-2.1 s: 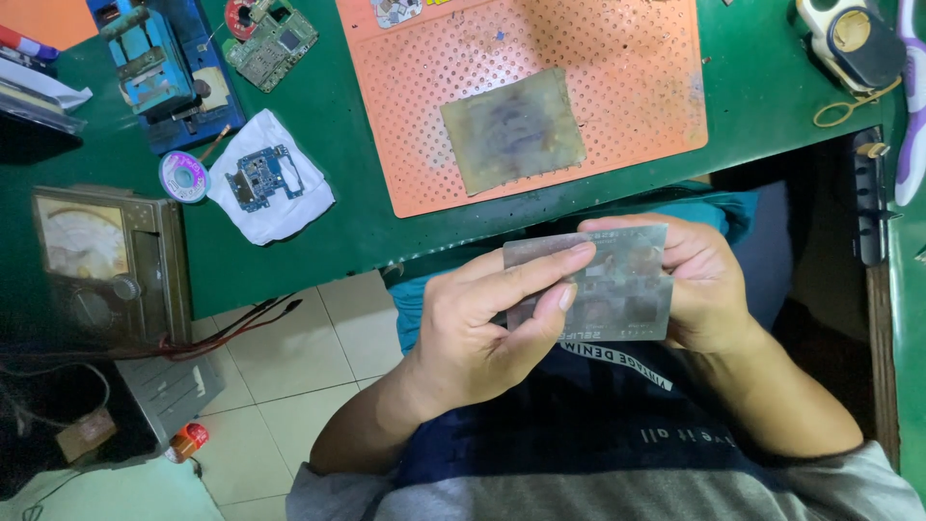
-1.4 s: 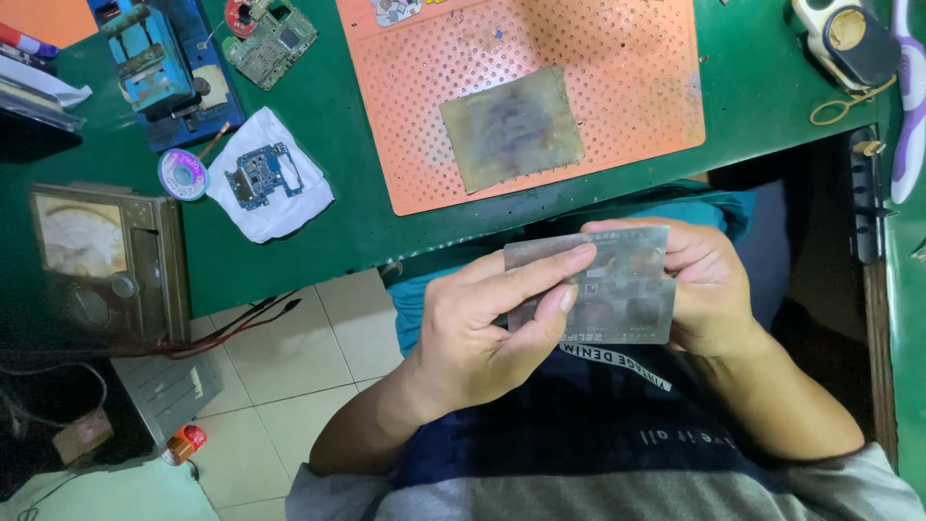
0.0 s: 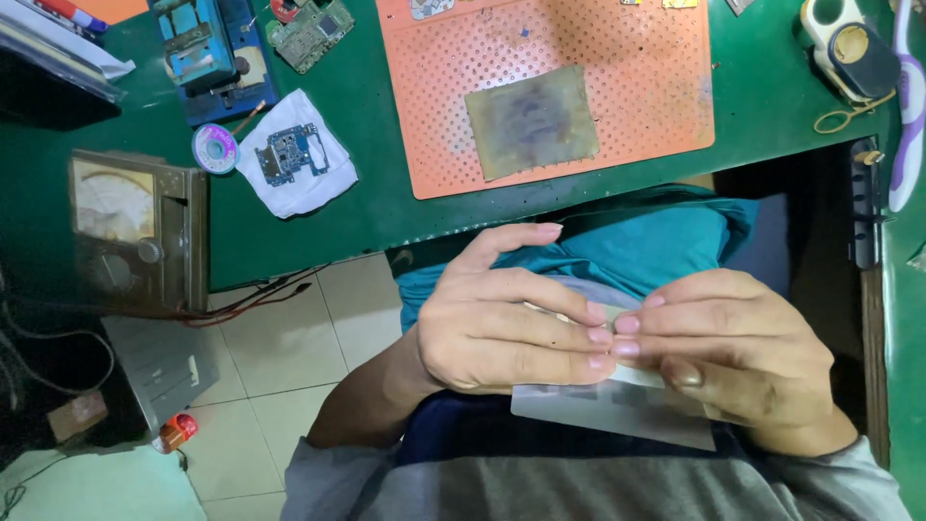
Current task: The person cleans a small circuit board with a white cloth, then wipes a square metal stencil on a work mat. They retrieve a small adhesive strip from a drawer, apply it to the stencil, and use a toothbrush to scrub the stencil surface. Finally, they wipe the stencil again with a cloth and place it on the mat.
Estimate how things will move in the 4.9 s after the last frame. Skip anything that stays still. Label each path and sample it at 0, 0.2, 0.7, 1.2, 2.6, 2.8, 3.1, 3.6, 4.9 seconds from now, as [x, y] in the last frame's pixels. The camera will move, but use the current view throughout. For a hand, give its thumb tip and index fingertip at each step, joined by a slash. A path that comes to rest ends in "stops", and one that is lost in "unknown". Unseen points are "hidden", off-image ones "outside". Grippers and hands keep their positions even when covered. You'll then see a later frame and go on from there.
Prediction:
square metal stencil: [613, 388] [606, 397] [566, 330] [618, 302] [498, 227] [484, 219] [444, 196] [407, 201] [411, 201]
small white adhesive strip: [613, 318] [600, 349] [527, 354] [655, 305] hidden hidden hidden hidden hidden
left hand: [583, 360]/[609, 362] [571, 374]/[590, 384] [504, 365]/[499, 304] [317, 194]/[270, 148] unknown
right hand: [664, 364]/[646, 352] [657, 385]/[635, 363] [580, 358]/[582, 316] [647, 307]/[658, 266] unknown

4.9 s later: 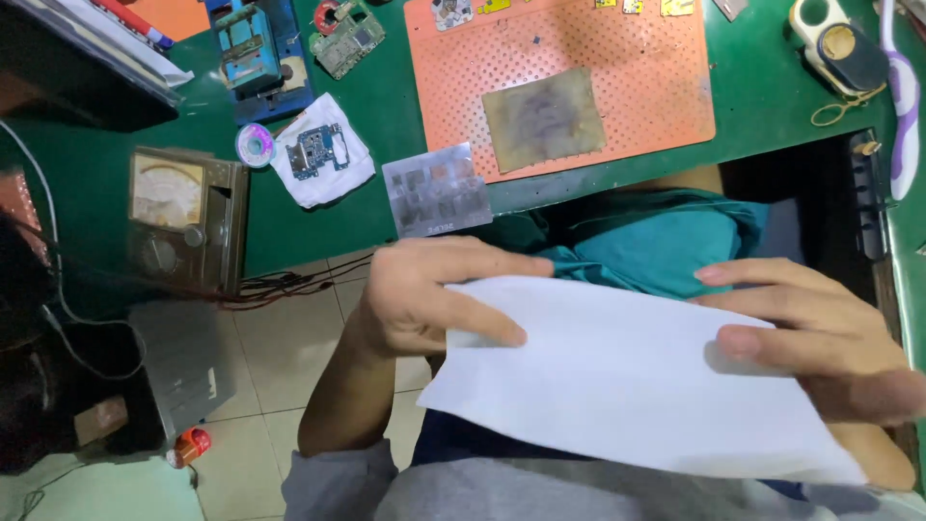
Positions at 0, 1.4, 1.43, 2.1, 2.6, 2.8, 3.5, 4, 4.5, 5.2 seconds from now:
square metal stencil: [437, 192] [437, 192] [437, 192] [437, 192] [437, 192] [424, 197] [378, 143] [342, 193] [368, 218] [332, 182]
white folded tissue: [629, 376] [554, 298] [553, 293] [554, 219] [630, 140] [559, 145] [551, 131] [548, 121] [552, 148] [547, 171]
left hand: [478, 349]/[524, 348] [481, 254]/[515, 264] [483, 254]/[514, 262] [532, 238]/[515, 248] [451, 243]/[405, 141] [443, 241]/[386, 135] [425, 191]/[295, 82] [386, 232]/[275, 149] [439, 222]/[389, 140] [512, 138]/[517, 117]
right hand: [790, 416]/[731, 363] [623, 251]/[587, 269] [624, 249]/[587, 265] [607, 224]/[606, 180] [669, 151]/[686, 129] [593, 145]/[608, 90] [544, 189]/[543, 160] [462, 212]/[454, 178] [554, 107]/[546, 88] [593, 147]/[584, 100]

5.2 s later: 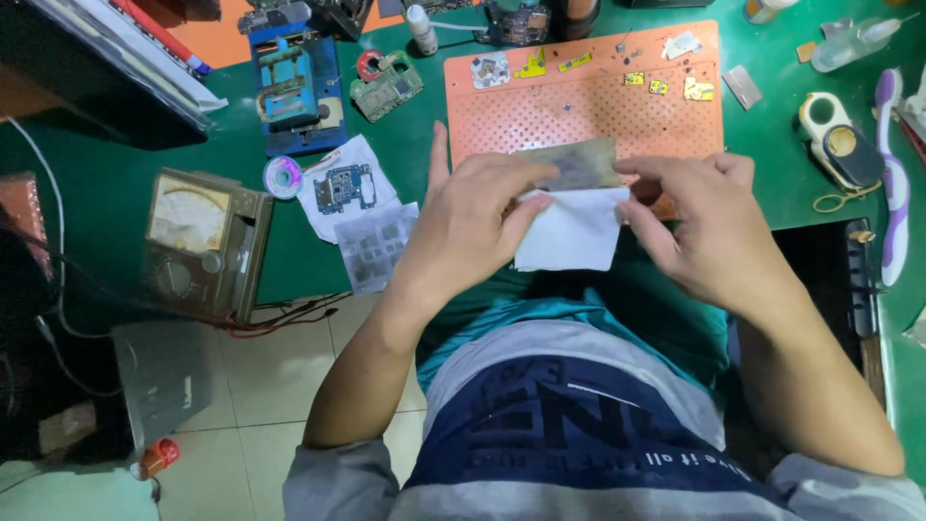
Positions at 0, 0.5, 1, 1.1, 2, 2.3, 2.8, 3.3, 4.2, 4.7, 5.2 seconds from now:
square metal stencil: [379, 247] [379, 247] [379, 247] [379, 247] [358, 273] [366, 275] [387, 298] [515, 310] [604, 342] stops
white folded tissue: [572, 229] [559, 186] [568, 183] stops
small white adhesive strip: [459, 242] [459, 242] [459, 242] [459, 242] [459, 242] [459, 242] [482, 298] [547, 321] hidden hidden hidden
left hand: [548, 203]/[553, 182] [562, 222]/[549, 138] [441, 238]/[398, 162] [385, 261]/[337, 210] [391, 285]/[325, 251] [391, 291]/[335, 256] [393, 320]/[359, 284] [528, 329]/[518, 323] [588, 355]/[573, 297] stops
right hand: [622, 214]/[616, 171] [537, 268]/[576, 161] [531, 258]/[547, 194] [489, 243]/[491, 221] [487, 248]/[501, 201] [470, 238]/[477, 237] [502, 309]/[494, 301] [562, 326]/[545, 293] [612, 334]/[605, 296] [622, 336]/[610, 304] [627, 335]/[613, 300]

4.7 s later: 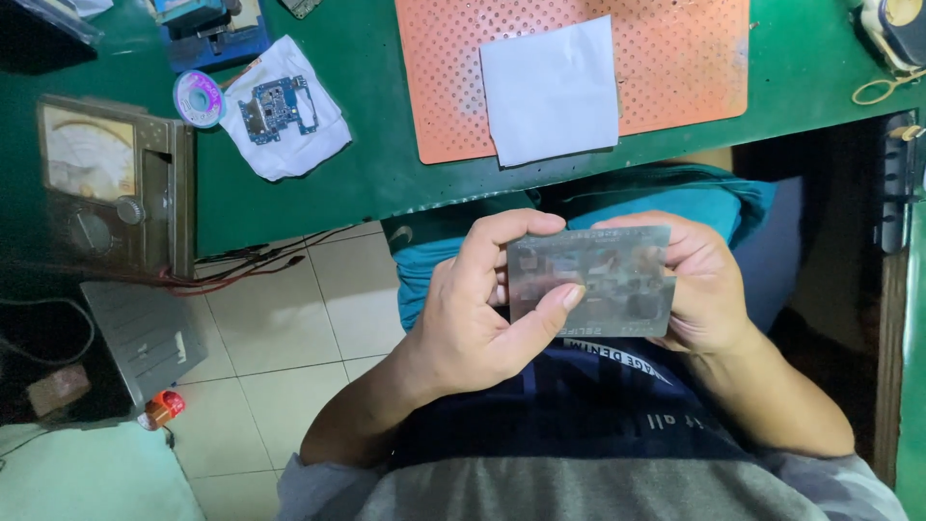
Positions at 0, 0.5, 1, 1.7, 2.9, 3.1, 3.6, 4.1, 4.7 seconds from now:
square metal stencil: [589, 282] [593, 278] [594, 275] [582, 270] [570, 276] [573, 183] [557, 87] [547, 69] [532, 13]
left hand: [573, 299]/[554, 228] [576, 296]/[554, 225] [577, 294]/[556, 224] [569, 289]/[546, 222] [550, 279]/[565, 269] [555, 201]/[550, 99] [538, 100]/[528, 46] [546, 114]/[533, 13] [546, 111]/[537, 62]
right hand: [617, 269]/[603, 232] [623, 268]/[607, 227] [623, 266]/[607, 229] [663, 232]/[590, 221] [602, 282]/[608, 262] [589, 182]/[598, 124] [569, 89]/[568, 14] [567, 87]/outside [561, 134]/[563, 85]

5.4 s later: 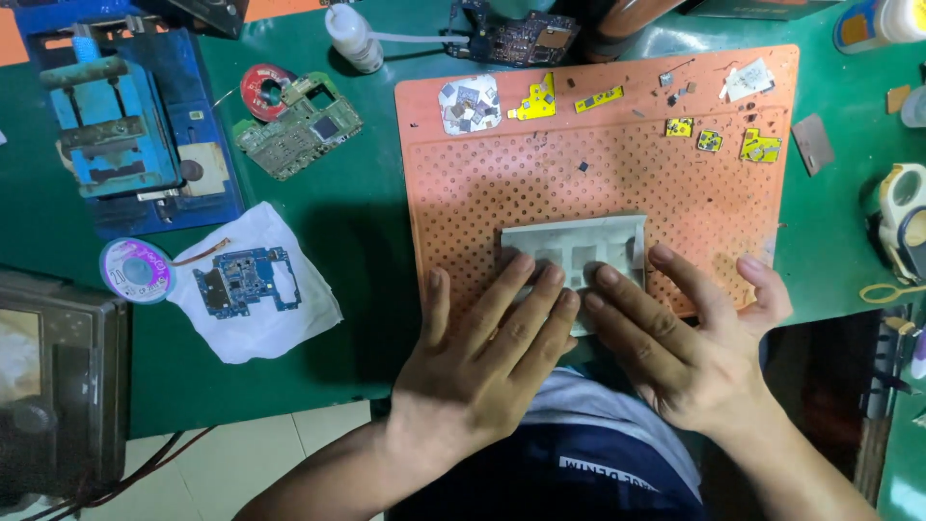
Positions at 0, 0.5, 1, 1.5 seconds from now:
cream and black folding magnifier: [903, 221] [903, 221] [763, 269] [625, 316]
left hand: [576, 341]/[575, 298] [578, 336]/[577, 303] [553, 331]/[567, 310] [570, 333]/[563, 311]
right hand: [630, 344]/[590, 301] [815, 286]/[811, 262] unknown

